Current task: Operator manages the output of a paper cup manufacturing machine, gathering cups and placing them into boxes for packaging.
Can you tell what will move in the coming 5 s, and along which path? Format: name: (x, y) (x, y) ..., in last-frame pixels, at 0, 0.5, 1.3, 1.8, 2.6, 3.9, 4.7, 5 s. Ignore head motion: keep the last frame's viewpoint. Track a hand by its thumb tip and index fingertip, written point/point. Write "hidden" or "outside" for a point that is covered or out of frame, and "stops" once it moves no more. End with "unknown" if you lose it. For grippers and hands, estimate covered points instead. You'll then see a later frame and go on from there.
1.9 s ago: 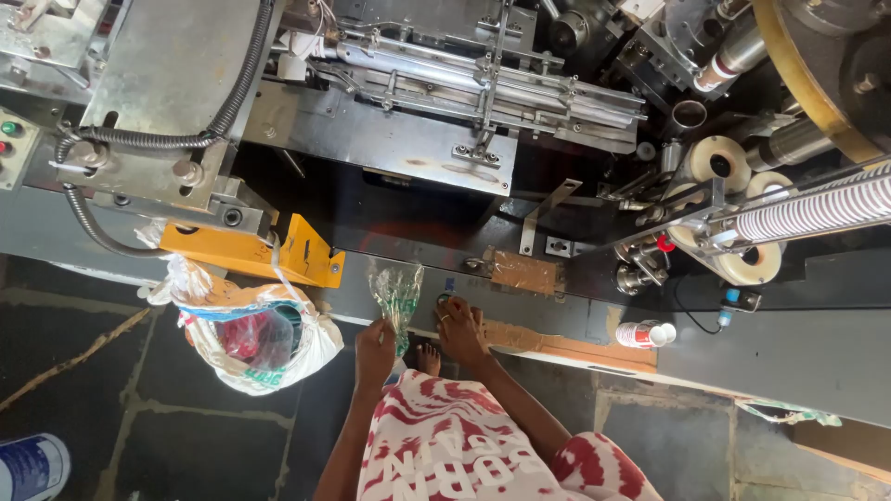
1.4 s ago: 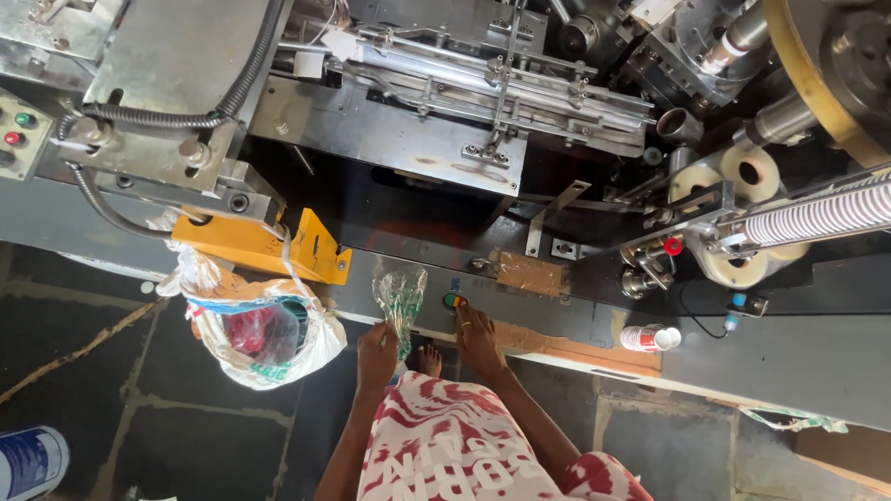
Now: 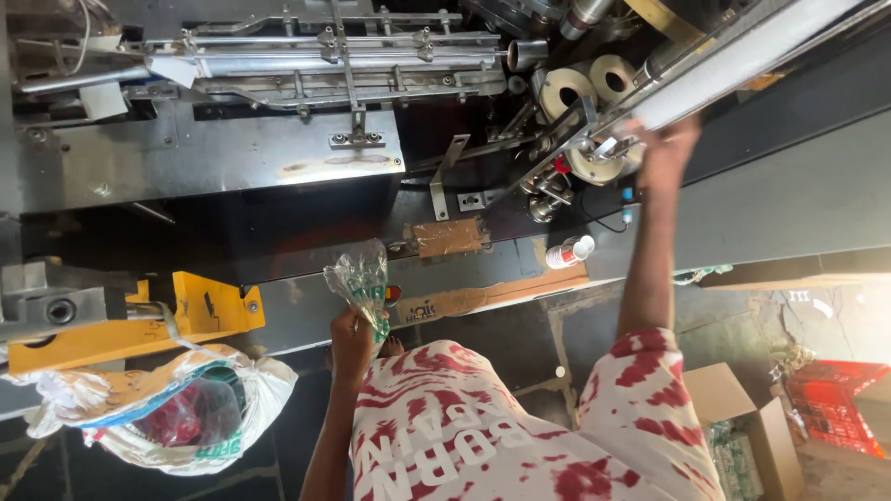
clear plastic sleeve filled with cups: (363, 287) (347, 303) (328, 324) (342, 314) (458, 248) (444, 231) (464, 224) (455, 240)
long stack of paper cups: (738, 63) (715, 65) (363, 281) stops
printed paper cup blanks: (173, 70) (173, 70) (173, 70) (173, 70) (173, 70) (349, 157) hidden hidden
left hand: (365, 308)/(380, 309) (346, 329)/(355, 336) (318, 345)/(322, 352) (337, 322)/(339, 324) (191, 105)/(174, 96) (297, 170)/(315, 158) (420, 232)/(414, 230) (377, 337)/(368, 332)
right hand: (636, 122)/(671, 83) (658, 120)/(685, 79) (354, 321)/(345, 315) (449, 295)/(448, 282) (464, 253)/(458, 268) (449, 226)/(445, 244) (471, 230)/(466, 246) (459, 244)/(456, 256)

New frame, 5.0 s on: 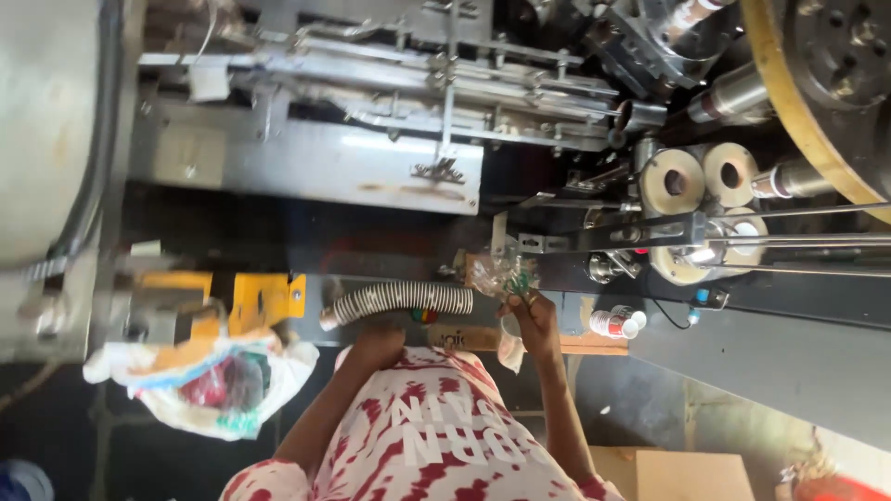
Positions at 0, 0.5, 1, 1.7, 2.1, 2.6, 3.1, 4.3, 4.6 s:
clear plastic sleeve filled with cups: (507, 289) (398, 338) (367, 350) (385, 349) (389, 343) (419, 379) (403, 369) (519, 439) (485, 405)
left hand: (403, 347)/(396, 338) (356, 405)/(343, 378) (277, 419)/(280, 401) (234, 412)/(239, 399) (278, 422)/(287, 382) (406, 404)/(414, 381) (450, 370)/(447, 353) (487, 382)/(498, 374) (470, 384)/(475, 363)
right hand: (510, 296)/(503, 305) (412, 356)/(417, 356) (395, 341)/(397, 343) (407, 333)/(410, 336) (410, 337)/(414, 342) (449, 378)/(446, 373) (480, 389)/(475, 377) (511, 381)/(511, 374) (488, 392)/(484, 380)

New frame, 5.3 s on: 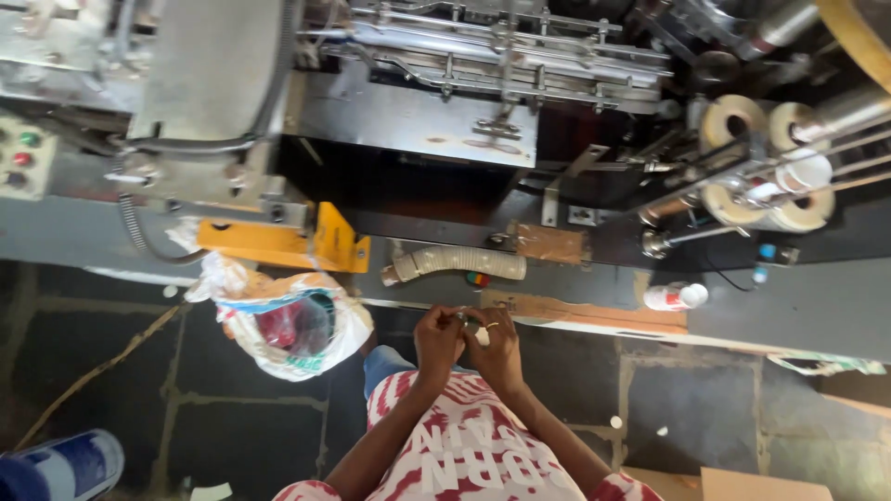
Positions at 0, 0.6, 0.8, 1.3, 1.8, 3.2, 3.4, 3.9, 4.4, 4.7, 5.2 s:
clear plastic sleeve filled with cups: (473, 328) (387, 323) (374, 330) (388, 347) (518, 363) hidden hidden hidden hidden hidden hidden
long stack of paper cups: (455, 259) (455, 259) (455, 259) (455, 259) (455, 259) (437, 254) (430, 252) (418, 247) stops
short stack of paper cups: (796, 175) (796, 175) (796, 175) (796, 175) (796, 175) (796, 175) (796, 175) (796, 175) (796, 175) (792, 176) outside
left hand: (459, 316)/(460, 316) (387, 335)/(384, 331) (373, 330)/(378, 333) (390, 334)/(397, 326) (503, 360)/(495, 368) (401, 268)/(422, 240) (386, 265)/(414, 236) (381, 251)/(408, 230) (464, 266)/(474, 239) (488, 276)/(500, 254) (479, 272)/(486, 256)
right hand: (465, 329)/(467, 312) (386, 323)/(393, 313) (367, 334)/(366, 321) (403, 339)/(395, 340) (548, 355)/(561, 379) (470, 273)/(472, 264) (458, 274)/(469, 261) (459, 277)/(468, 260) (697, 238)/(690, 240) (789, 182)/(873, 146) outside

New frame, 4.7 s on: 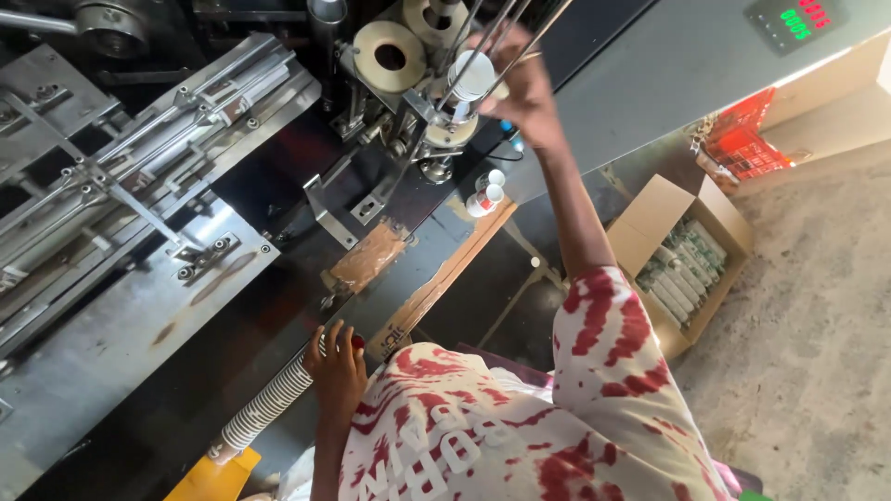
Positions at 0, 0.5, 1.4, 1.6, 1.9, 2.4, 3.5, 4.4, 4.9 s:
short stack of paper cups: (471, 78) outside outside outside outside outside hidden hidden hidden
left hand: (360, 351)/(348, 328) (351, 363)/(341, 346) (348, 363)/(342, 349) (349, 363)/(342, 350) (352, 367)/(345, 354) (345, 380)/(336, 363) outside unknown
right hand: (475, 105)/(498, 27) outside outside outside outside (582, 8)/outside (378, 390)/(372, 388) outside outside

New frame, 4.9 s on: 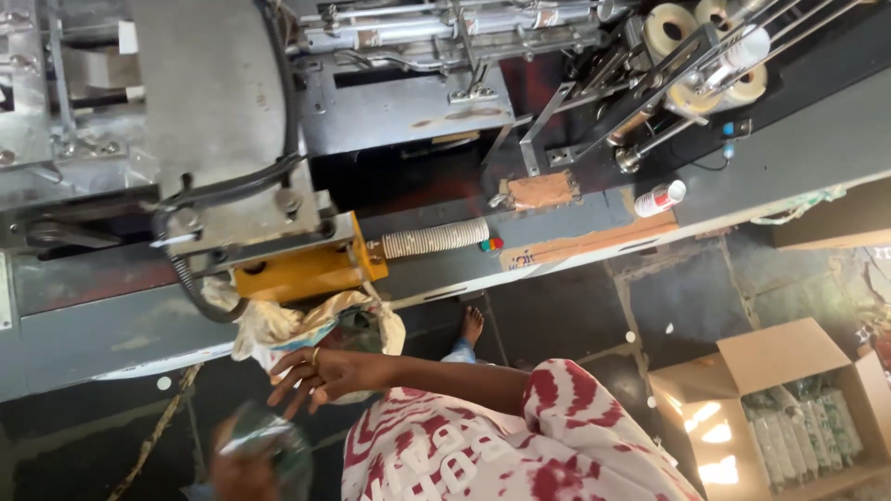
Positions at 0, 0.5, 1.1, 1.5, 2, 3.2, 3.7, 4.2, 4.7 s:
empty clear plastic sleeve with green print: (267, 445) (292, 452) outside outside outside outside outside outside outside
left hand: (270, 450)/(277, 438) (269, 436)/(277, 449) outside outside outside outside outside outside outside
right hand: (313, 401)/(280, 382) (282, 443)/(267, 419) outside outside outside outside outside outside outside

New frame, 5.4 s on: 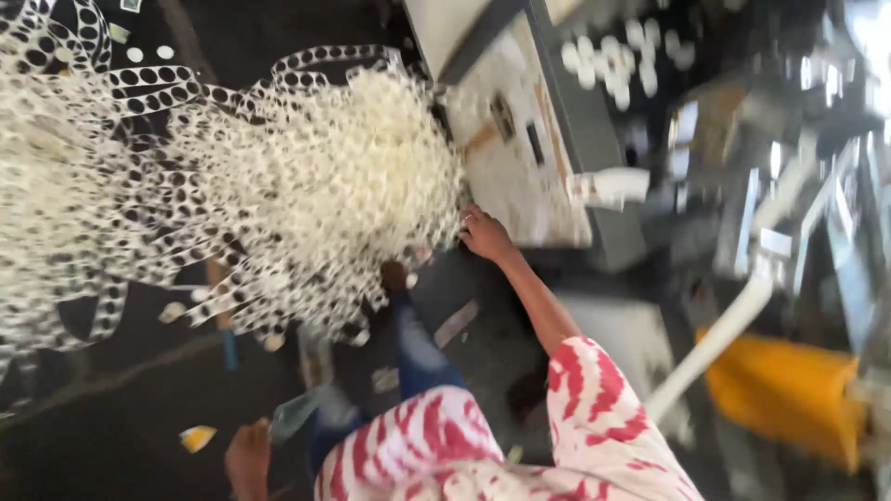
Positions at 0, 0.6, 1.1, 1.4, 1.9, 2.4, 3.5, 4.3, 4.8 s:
empty clear plastic sleeve with green print: (297, 411) (404, 376) (400, 348) (378, 348) (336, 352) (362, 347) (387, 204) hidden hidden
punched paper waste strip: hidden (478, 151) (425, 164) (416, 137) (444, 159) (443, 143) (470, 145) (484, 105) (484, 105)
left hand: (266, 417)/(259, 433) (394, 408)/(395, 425) (373, 376)/(373, 397) (354, 380)/(350, 394) (338, 370)/(331, 382) (345, 376)/(342, 394) (453, 167)/(449, 152) (352, 234)/(341, 222) unknown
right hand: (460, 239)/(462, 222) (483, 146)/(483, 131) (348, 257)/(343, 259) (320, 247)/(316, 245) (469, 159)/(466, 145) (462, 163)/(441, 145) (474, 148)/(468, 152) (588, 105)/(590, 104) (612, 52)/(623, 50)

